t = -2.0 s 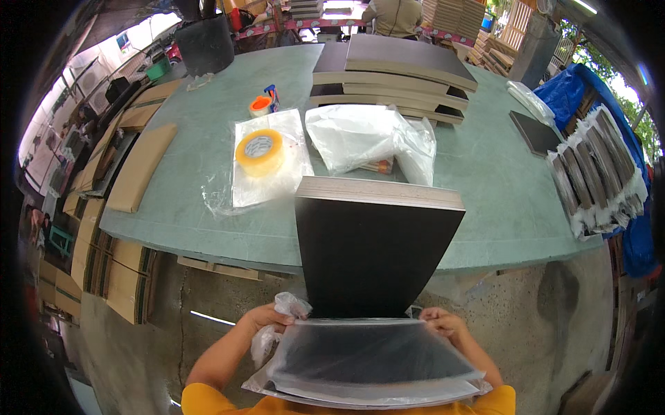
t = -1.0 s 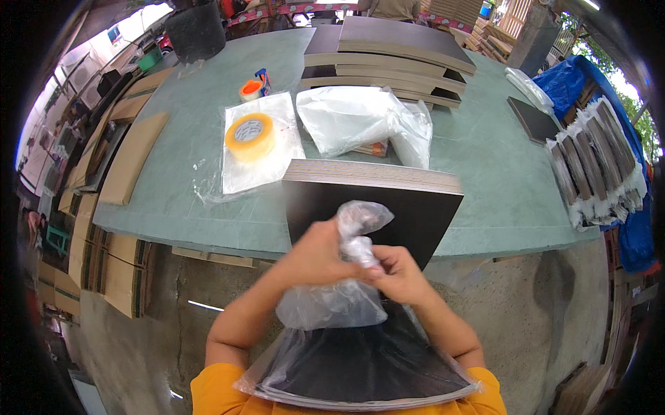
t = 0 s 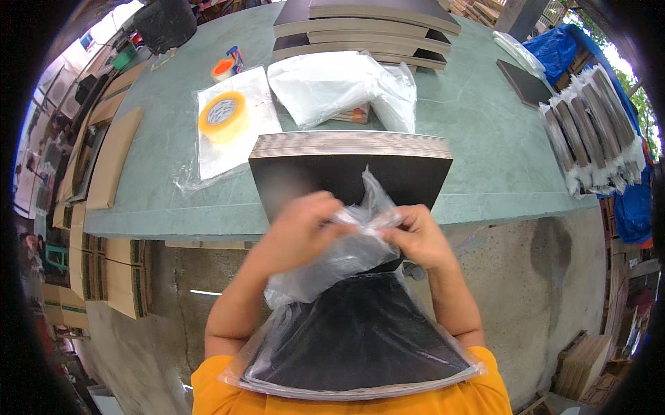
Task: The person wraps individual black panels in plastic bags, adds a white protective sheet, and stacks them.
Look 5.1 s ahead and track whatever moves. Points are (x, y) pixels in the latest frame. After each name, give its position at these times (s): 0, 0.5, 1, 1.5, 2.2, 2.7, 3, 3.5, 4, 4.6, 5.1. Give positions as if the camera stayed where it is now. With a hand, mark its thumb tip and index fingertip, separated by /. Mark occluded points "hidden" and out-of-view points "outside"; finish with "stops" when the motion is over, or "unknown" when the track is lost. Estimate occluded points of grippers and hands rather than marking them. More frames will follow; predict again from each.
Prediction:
clear plastic bag: (343, 244) (332, 248) (242, 350) outside (305, 280) (260, 230) (250, 262) (349, 321) (354, 312) (348, 343) (348, 343)
clear plastic bag: hidden hidden (212, 267) (249, 312) (236, 250) (248, 290) (243, 271) (259, 292) (265, 305) (259, 297) (318, 290)
black and white panel: (351, 197) (351, 197) (351, 197) (351, 197) (351, 197) (332, 230) (324, 258) (354, 318) (357, 310) (348, 343) (348, 343)
left hand: (340, 230)/(340, 218) (345, 251)/(336, 241) (391, 280)/(377, 259) (339, 311)/(346, 293) (309, 267)/(303, 260) (255, 196)/(261, 147) (245, 220)/(252, 197) (293, 281)/(292, 278) (300, 275)/(296, 273) (275, 288)/(279, 280) (354, 239)/(367, 228)
right hand: (380, 232)/(377, 230) (392, 210)/(388, 224) (449, 259)/(457, 208) (444, 349)/(397, 337) (459, 241)/(453, 233) (467, 188)/(446, 147) (473, 227)/(475, 209) (417, 270)/(411, 275) (395, 292)/(398, 285) (435, 245)/(429, 251) (347, 285)/(340, 263)

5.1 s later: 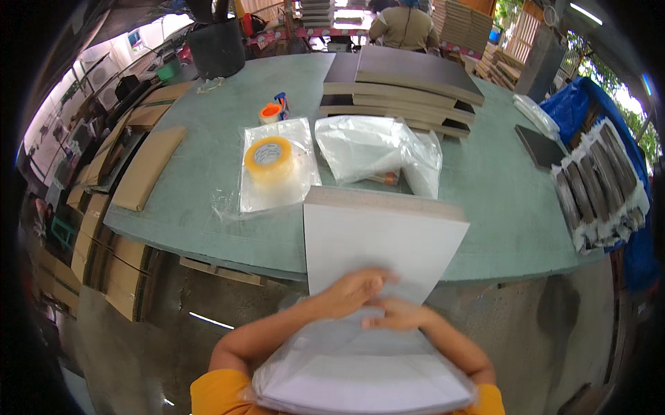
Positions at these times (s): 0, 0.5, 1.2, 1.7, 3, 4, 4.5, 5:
clear plastic bag: (338, 327) (380, 284) (364, 299) (402, 301) (413, 293) (399, 276) (390, 306) (376, 290)
left hand: (378, 285)/(388, 277) (370, 266)/(370, 245) (356, 275)/(349, 265) (398, 288)/(378, 283) (310, 240)/(306, 249) (391, 300)/(385, 287) (363, 308)/(370, 308) (312, 305)/(307, 299)
right hand: (364, 325)/(358, 307) (419, 276)/(410, 253) (422, 273)/(423, 238) (410, 256)/(393, 267) (447, 262)/(440, 259) (419, 283)/(436, 221) (389, 324)/(375, 311) (459, 325)/(458, 314)

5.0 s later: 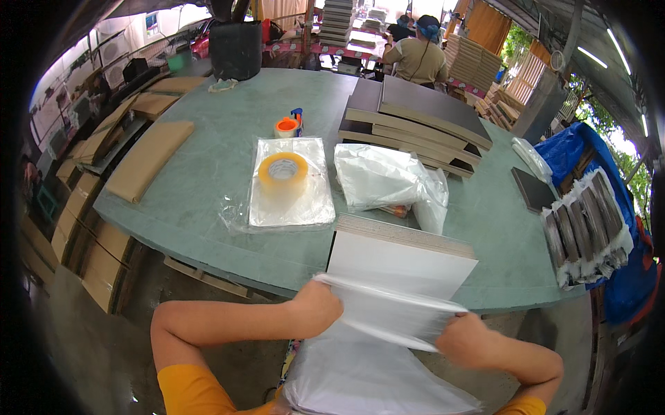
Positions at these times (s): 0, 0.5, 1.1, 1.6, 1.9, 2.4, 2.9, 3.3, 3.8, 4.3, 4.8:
clear plastic bag: (387, 313) (459, 299) (371, 284) (406, 269) (402, 297) (370, 374) (361, 376) (364, 368) (363, 378) (383, 368) (383, 368)
black and white panel: (393, 278) (393, 278) (393, 278) (387, 296) (383, 312) (369, 377) (361, 379) (363, 369) (362, 378) (383, 368) (383, 368)
stack of plastic-wrapped panels: outside outside outside outside outside outside (371, 406) (373, 398) (362, 414) (371, 410) (381, 406)
clear plastic bag: (392, 178) (392, 178) (392, 178) (392, 178) (392, 178) (392, 178) (392, 178) (392, 178) (392, 178) (419, 184) (410, 188)
left hand: (323, 324)/(319, 318) (378, 386)/(375, 379) (300, 261)/(289, 252) (315, 253)/(351, 225) (320, 300)/(341, 280) (305, 331)/(305, 328) (298, 317)/(295, 312) (332, 374)/(335, 365) (318, 348)/(317, 336) (437, 199)/(434, 190) (416, 207)/(415, 197)
right hand: (458, 347)/(456, 337) (489, 273)/(490, 256) (458, 301)/(455, 291) (481, 285)/(475, 257) (480, 311)/(485, 292) (404, 351)/(405, 351) (420, 331)/(423, 327) (384, 378)/(377, 369) (387, 339)/(376, 346) (394, 348)/(382, 353) (399, 354)/(388, 359)

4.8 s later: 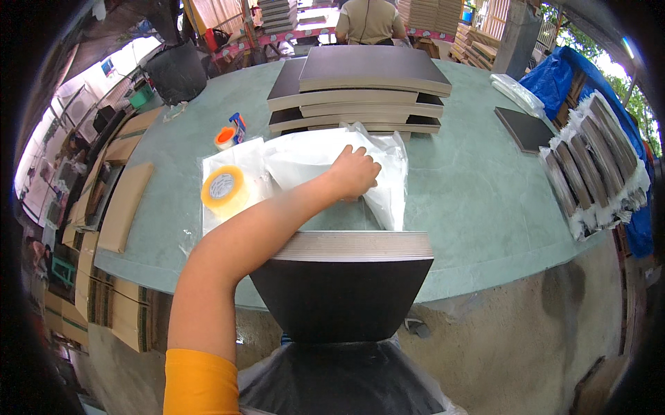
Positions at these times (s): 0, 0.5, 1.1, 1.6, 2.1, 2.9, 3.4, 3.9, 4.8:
clear plastic bag: (338, 379) (338, 379) (338, 379) (354, 389) (361, 371) stops
black and white panel: (338, 379) (338, 379) (338, 379) (354, 389) (361, 371) stops
stack of plastic-wrapped panels: outside outside outside outside (368, 395) (370, 392) stops
clear plastic bag: (364, 164) (364, 167) (350, 160) (370, 163) (383, 167) (382, 172) (380, 173) stops
left hand: (368, 188)/(366, 175) (372, 180)/(369, 168) (395, 168)/(391, 159) (402, 177)/(388, 167) (376, 141)/(370, 138) (363, 156)/(367, 150) (372, 170)/(367, 165) (369, 166)/(369, 160) (386, 164)/(371, 168)
right hand: (397, 345)/(388, 350) (404, 350)/(395, 354) (587, 262)/(618, 157) (362, 384)/(337, 378) (354, 362)/(350, 347) stops

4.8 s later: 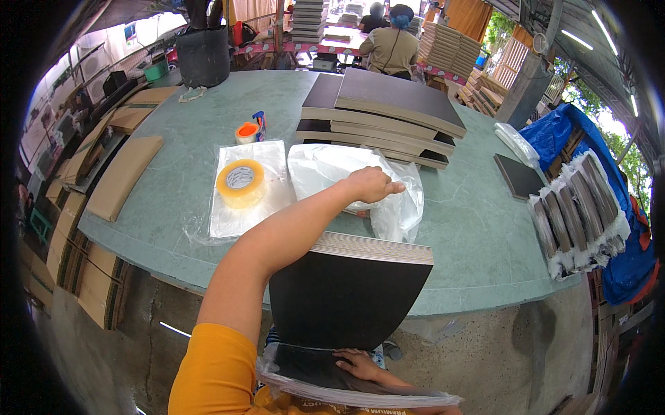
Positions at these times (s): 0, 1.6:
clear plastic bag: (345, 378) (333, 367)
black and white panel: (345, 378) (333, 367)
left hand: (403, 188)/(386, 190) (400, 177)/(393, 176)
right hand: (339, 364)/(335, 355) (429, 197)/(424, 200)

